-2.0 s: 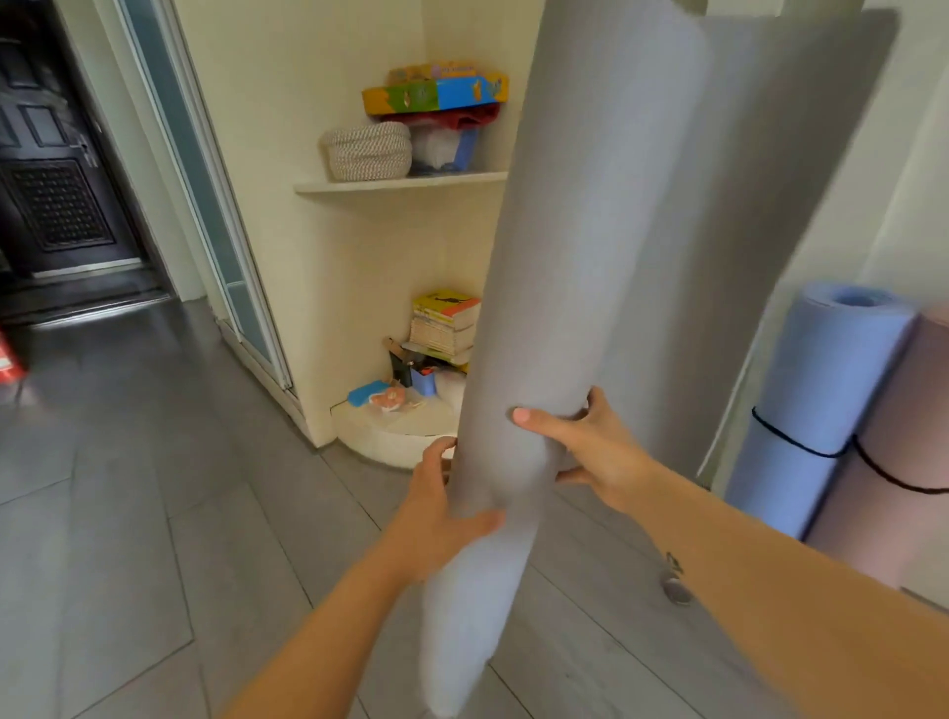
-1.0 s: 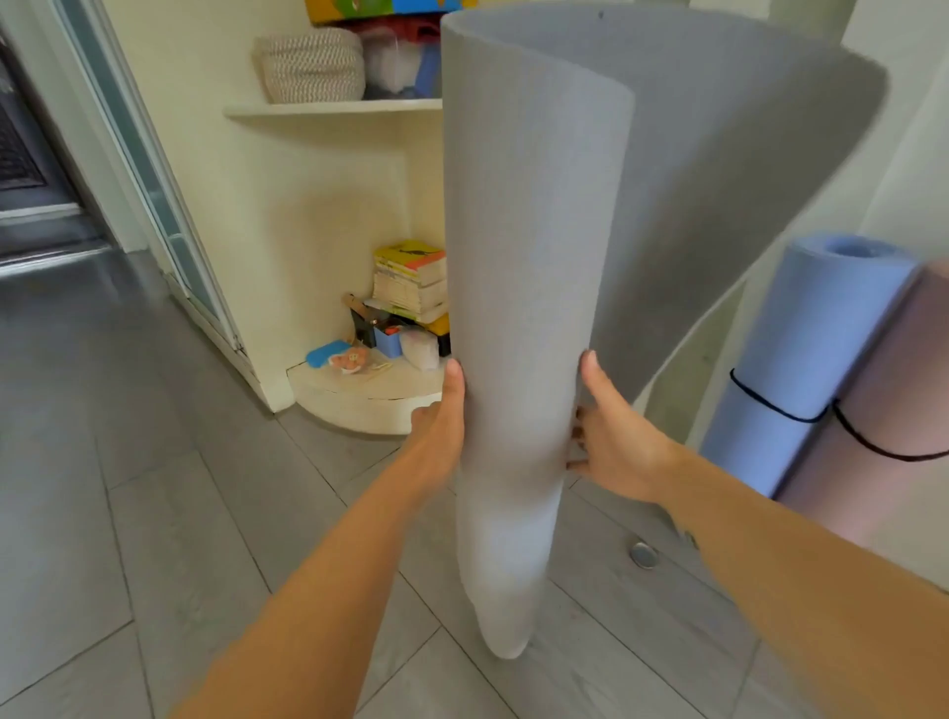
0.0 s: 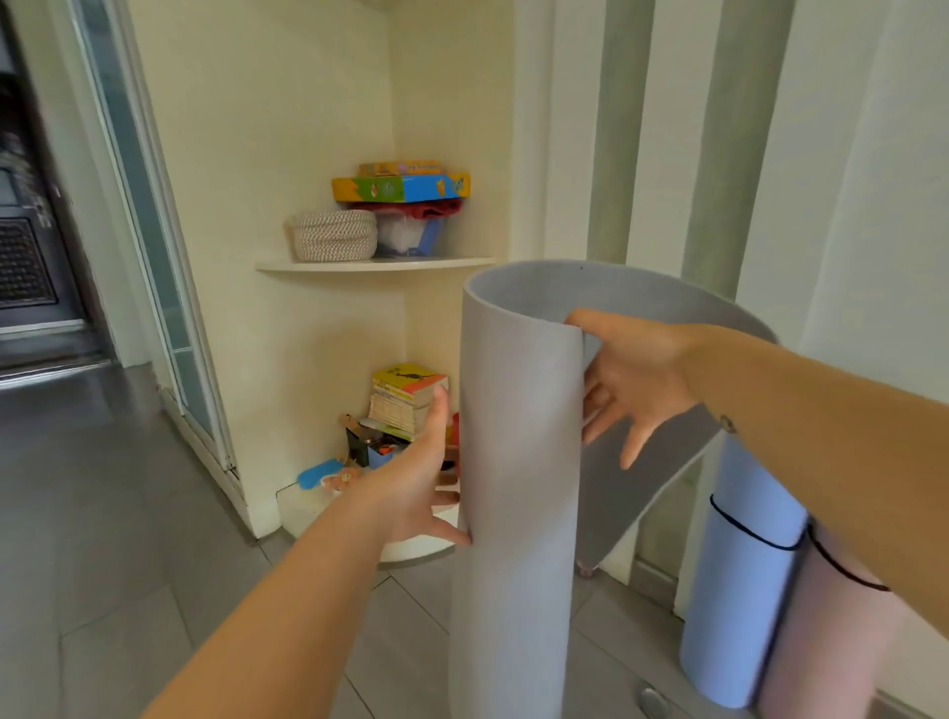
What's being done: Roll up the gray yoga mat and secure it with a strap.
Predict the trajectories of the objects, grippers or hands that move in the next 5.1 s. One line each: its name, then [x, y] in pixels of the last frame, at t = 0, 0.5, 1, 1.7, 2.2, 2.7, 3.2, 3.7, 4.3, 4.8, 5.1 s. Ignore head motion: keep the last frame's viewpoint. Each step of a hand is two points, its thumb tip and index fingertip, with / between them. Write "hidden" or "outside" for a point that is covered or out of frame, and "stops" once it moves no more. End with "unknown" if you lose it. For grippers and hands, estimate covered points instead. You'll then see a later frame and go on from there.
gray yoga mat: [522, 497] [529, 553] [537, 616] [532, 637] [547, 636] [537, 639] [529, 620] [497, 638] [488, 641] [535, 639] [558, 630]
left hand: [453, 381]/[484, 447] [469, 447]/[483, 489] [486, 526]/[509, 563] [469, 549]/[497, 560] [490, 479]/[515, 516] [500, 498]/[512, 518] [498, 530]/[510, 512] [443, 527]/[455, 505] [405, 511]/[383, 469] [485, 492]/[465, 452] [516, 479]/[494, 441]
right hand: [553, 337]/[555, 403] [555, 431]/[540, 436] [541, 504]/[558, 489] [528, 513]/[534, 501] [546, 490]/[554, 473] [536, 516]/[533, 498] [544, 460]/[547, 479] [535, 470]/[545, 471] [570, 549]/[502, 464] [555, 531]/[532, 520] [591, 537]/[562, 489]

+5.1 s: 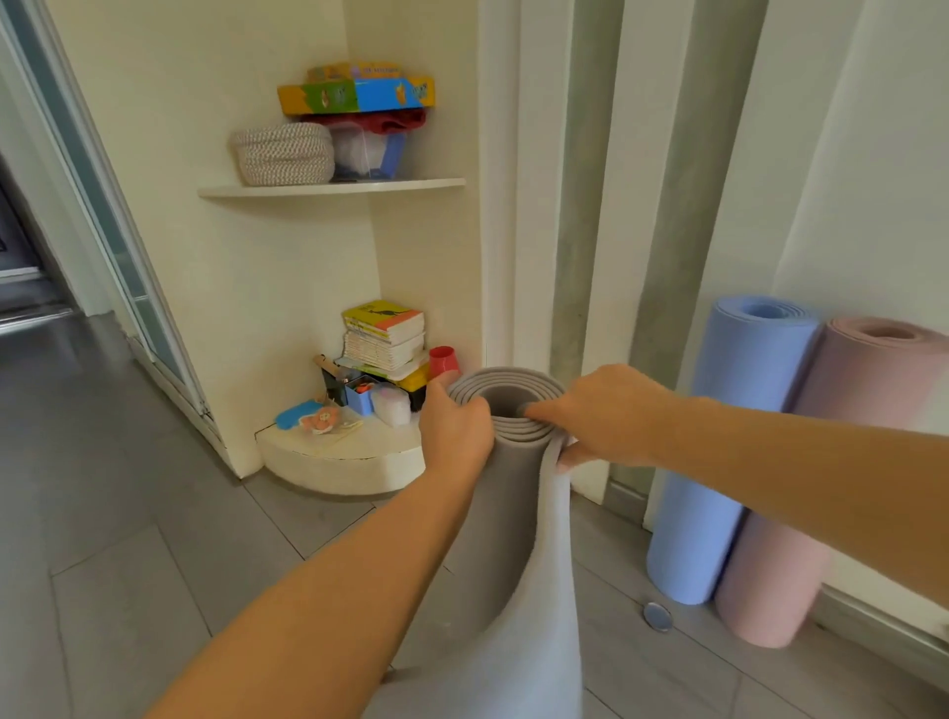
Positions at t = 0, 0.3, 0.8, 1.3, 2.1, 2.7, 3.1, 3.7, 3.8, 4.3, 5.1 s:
gray yoga mat: [516, 549] [521, 548] [530, 554] [542, 521] [587, 582] [598, 598] [599, 581] [564, 551] [573, 552] [605, 569] outside
left hand: [475, 405]/[453, 368] [495, 406]/[474, 364] [564, 486]/[526, 465] [457, 392]/[478, 386] [553, 408]/[541, 452] [567, 444]/[546, 488] [570, 390]/[550, 438] [578, 475]/[599, 420] [595, 474]/[596, 405] [629, 449]/[640, 347] outside
right hand: [549, 459]/[523, 413] [548, 480]/[525, 422] [554, 477]/[564, 438] [598, 473]/[619, 424] [598, 578]/[603, 510] [631, 628]/[602, 541] [635, 621]/[623, 541] [594, 600]/[586, 516] [589, 489]/[586, 421] [627, 442]/[633, 418] outside

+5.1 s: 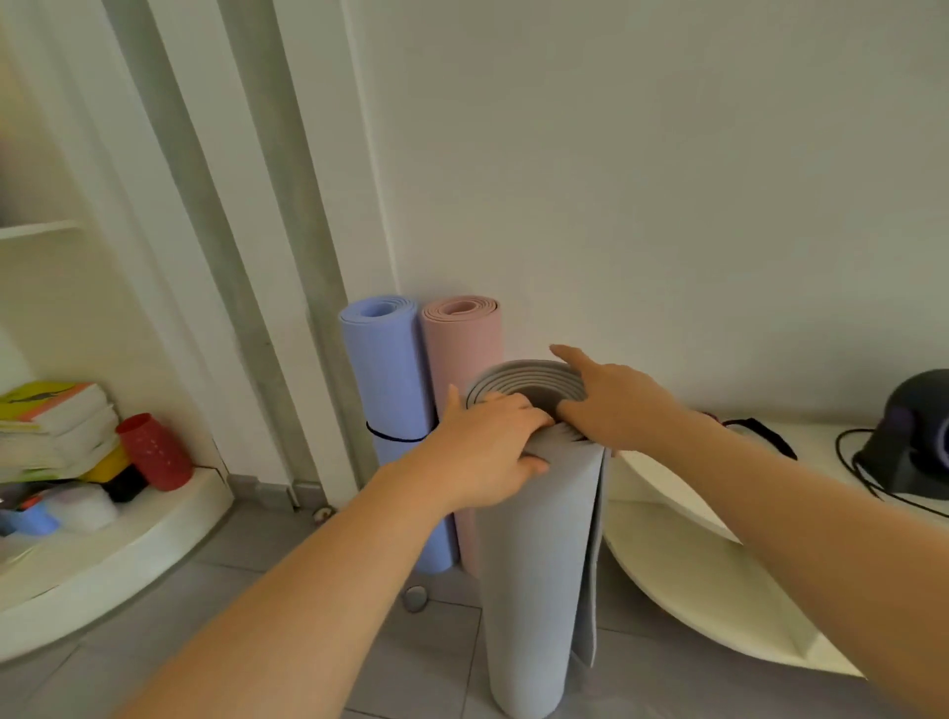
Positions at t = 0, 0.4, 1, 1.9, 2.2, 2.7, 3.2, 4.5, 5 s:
gray yoga mat: [537, 534] [593, 493] [625, 443] [638, 439] [640, 437] [633, 437] [620, 422] [599, 440] [602, 437]
black elastic strap: [761, 433] [761, 433] [760, 431] [759, 429] [734, 320] [674, 327] [645, 340] [600, 409] [613, 411]
left hand: [545, 454]/[554, 423] [524, 410]/[560, 390] [617, 376]/[600, 368] [641, 337]/[616, 330] [642, 340]/[620, 332] [648, 365]/[619, 355] [632, 380]/[608, 364] [527, 342]/[534, 368] [575, 319]/[564, 347]
right hand: [557, 397]/[547, 340] [627, 411]/[568, 367] [605, 374]/[590, 343] [728, 443]/[733, 454] [685, 326]/[680, 338] [647, 382]/[622, 354] [622, 403]/[608, 374] [622, 428]/[603, 396] [629, 431]/[612, 400]

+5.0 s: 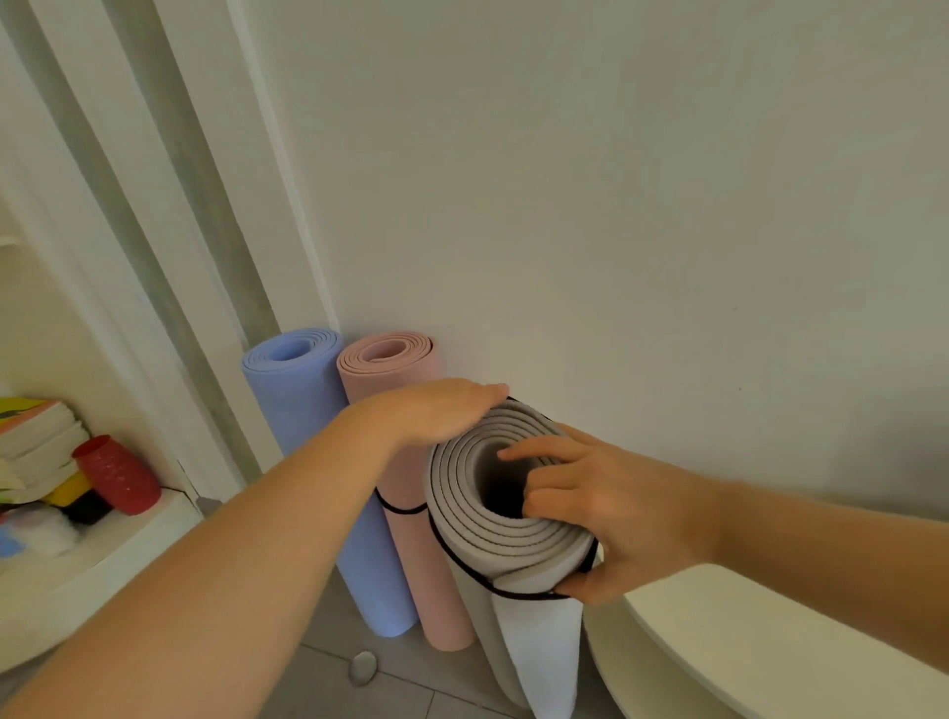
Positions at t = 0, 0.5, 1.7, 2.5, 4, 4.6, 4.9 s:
gray yoga mat: [519, 571] [518, 538] [514, 534] [510, 538] [529, 527] stops
black elastic strap: [489, 584] [507, 522] [541, 462] [535, 477] [544, 502] [517, 569] [523, 574]
left hand: [502, 387]/[499, 416] [443, 486]/[448, 510] [536, 444]/[498, 402] [521, 468]/[493, 425] [546, 445]/[514, 408] [520, 438]/[499, 405] [519, 468]/[500, 427]
right hand: [551, 573]/[534, 520] [558, 504]/[538, 450] [563, 418]/[556, 407] [542, 420]/[542, 425] [570, 495]/[568, 500] [570, 570]/[577, 582] [564, 484]/[576, 492]

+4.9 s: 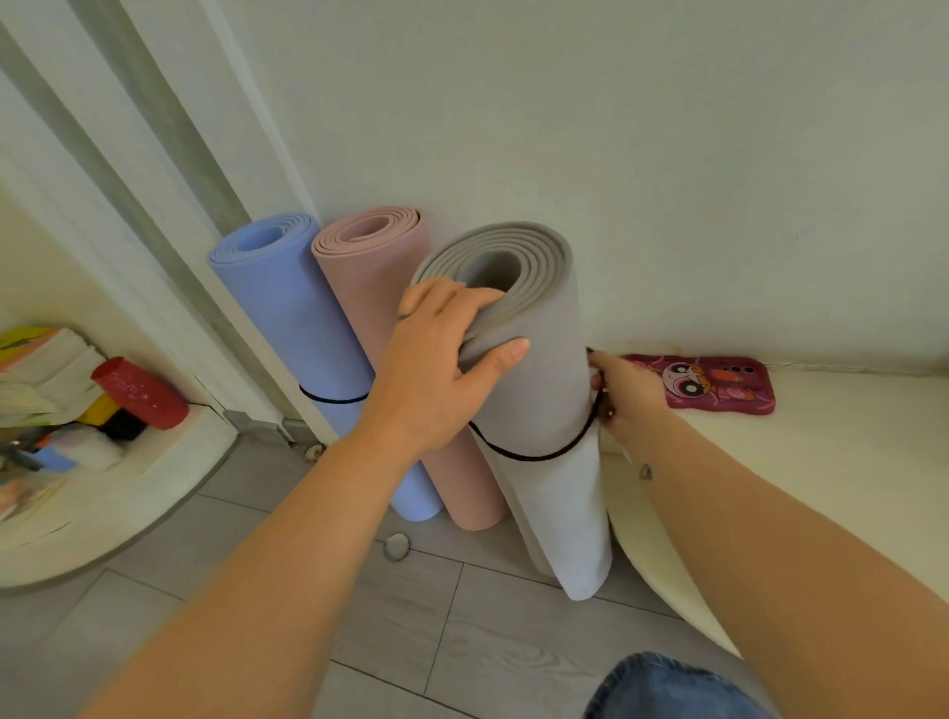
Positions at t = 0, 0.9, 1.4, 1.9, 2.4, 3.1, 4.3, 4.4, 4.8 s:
gray yoga mat: [534, 408] [545, 402] [563, 399] [560, 407] [541, 401] [548, 405] [548, 399] [536, 407] [525, 400]
black elastic strap: [537, 457] [522, 450] [560, 434] [547, 447] [540, 478] [507, 476] stops
left hand: [522, 339]/[500, 297] [513, 302]/[499, 281] [547, 271]/[521, 224] [487, 375]/[501, 384] [479, 468]/[488, 462] [534, 304]/[512, 275] [532, 277]/[520, 245] [476, 267]/[479, 225] [460, 271]/[457, 237]
right hand: [580, 365]/[594, 371] [574, 454]/[575, 389] [575, 260]/[540, 241] [536, 296]/[551, 287] [510, 296]/[533, 305] [599, 284]/[579, 262] [537, 394]/[581, 331] [543, 369]/[599, 307] [496, 361]/[539, 273]

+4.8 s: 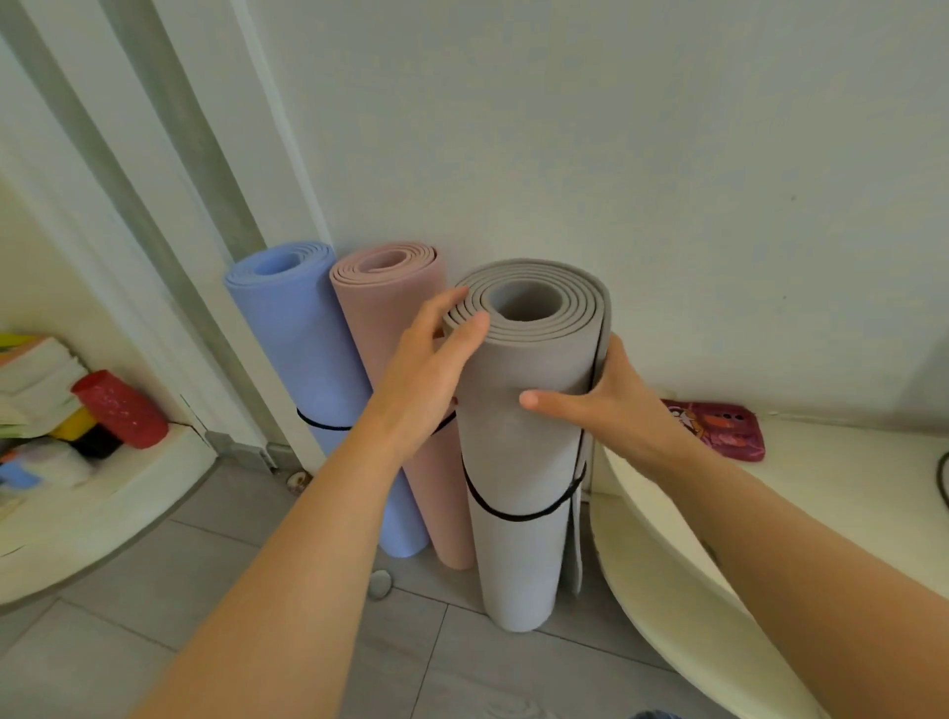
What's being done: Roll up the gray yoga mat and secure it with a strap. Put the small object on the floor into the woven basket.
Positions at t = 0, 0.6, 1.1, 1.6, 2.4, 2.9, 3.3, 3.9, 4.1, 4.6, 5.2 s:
gray yoga mat: [522, 437] [513, 423] [521, 418] [487, 528] [487, 528] [487, 528] hidden hidden hidden hidden hidden
round metal tin lid: [380, 583] [380, 583] [380, 583] [380, 583] [380, 589] [293, 516] [283, 462] [330, 482] [327, 479] [241, 417] [39, 298]
small patterned candle tin: [298, 480] [298, 480] [298, 480] [298, 480] [298, 480] [298, 480] [298, 480] [303, 481] [299, 486] [211, 418] [12, 307]
left hand: [486, 311]/[479, 279] [475, 349]/[467, 293] [494, 360]/[461, 270] [361, 459]/[371, 431] [285, 547]/[298, 534] [221, 491]/[237, 483] [242, 477]/[249, 474] [307, 485]/[292, 470] [305, 488]/[295, 474] [225, 424]/[214, 406] [45, 315]/[29, 273]
right hand: [513, 398]/[552, 316] [508, 357]/[517, 290] [518, 344]/[524, 263] [399, 460]/[390, 458] [367, 601]/[366, 571] [271, 523]/[265, 521] [259, 464]/[273, 458] [309, 468]/[325, 477] [307, 467]/[318, 475] [219, 411]/[233, 412] [6, 299]/[17, 288]

